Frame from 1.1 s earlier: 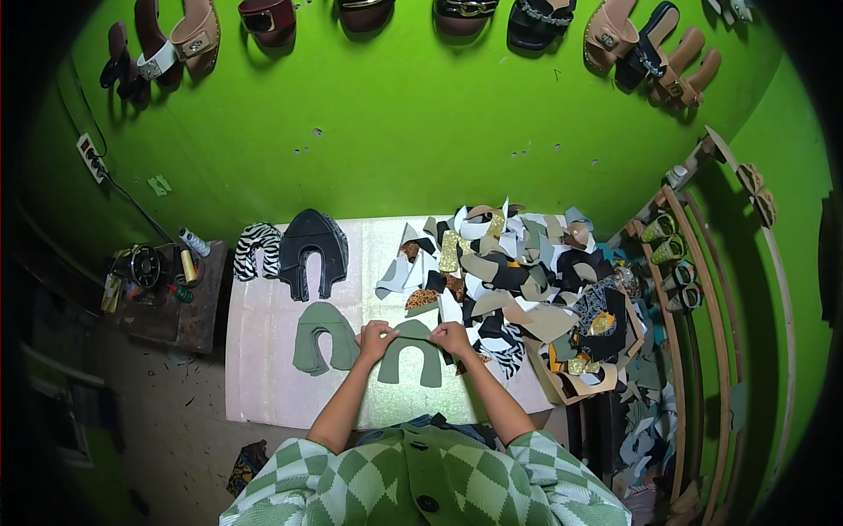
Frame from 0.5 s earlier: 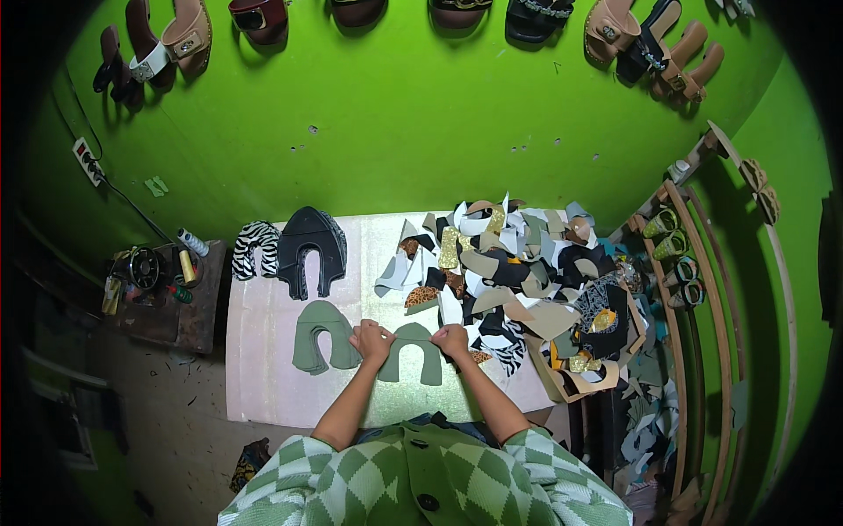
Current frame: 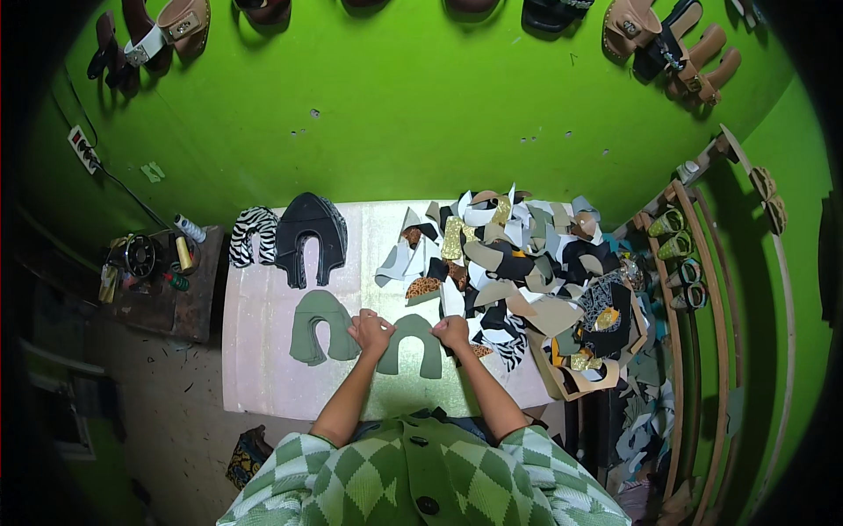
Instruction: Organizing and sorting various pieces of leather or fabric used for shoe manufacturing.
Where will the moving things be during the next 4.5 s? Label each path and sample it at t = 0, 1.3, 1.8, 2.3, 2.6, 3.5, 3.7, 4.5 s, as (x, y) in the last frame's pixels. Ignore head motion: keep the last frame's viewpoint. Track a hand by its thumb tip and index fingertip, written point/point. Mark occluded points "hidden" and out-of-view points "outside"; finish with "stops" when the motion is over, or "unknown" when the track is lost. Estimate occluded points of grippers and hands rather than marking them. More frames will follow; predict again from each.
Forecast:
green U-shaped leather piece: (412, 329) (414, 327) (413, 325) (410, 325) (409, 325) (320, 308) (320, 307) (312, 306)
left hand: (394, 330)/(389, 330) (401, 349)/(405, 331) (398, 344)/(396, 327) (389, 328)/(382, 323) (389, 329)/(384, 328) (310, 312)/(307, 310) (309, 313)/(304, 311) (303, 317)/(299, 313)
right hand: (429, 331)/(438, 331) (434, 343)/(424, 331) (447, 343)/(443, 332) (430, 328)/(435, 328) (433, 327)/(435, 328) (348, 308)/(352, 309) (347, 309)/(353, 308) (344, 323)/(340, 303)

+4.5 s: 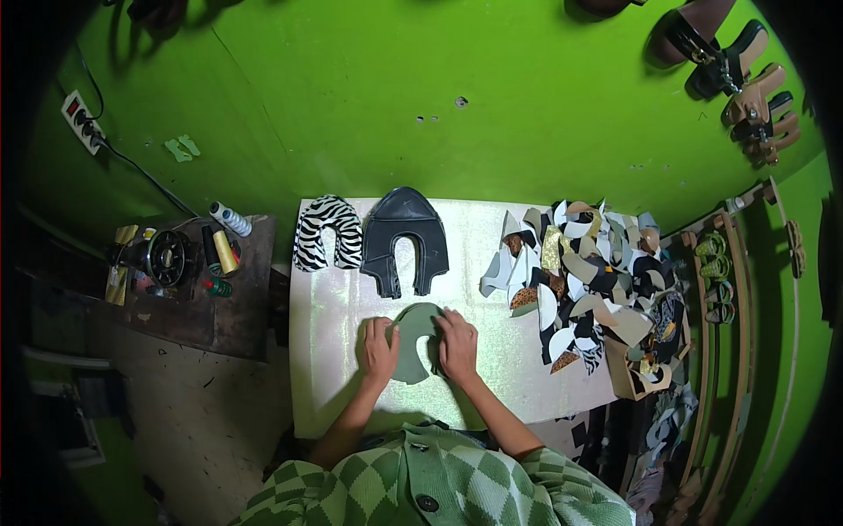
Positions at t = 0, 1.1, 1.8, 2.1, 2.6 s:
tan curved leather piece: (615, 317) (615, 317) (615, 317) (615, 317) (614, 289)
left hand: (396, 330)/(389, 325) (422, 352)/(415, 322) (442, 363)/(442, 342) (497, 352)/(501, 335) (551, 325)/(553, 308)
right hand: (448, 337)/(446, 316) (445, 343)/(440, 317) (518, 346)/(523, 328) (586, 325)/(596, 311) (608, 297)/(617, 289)

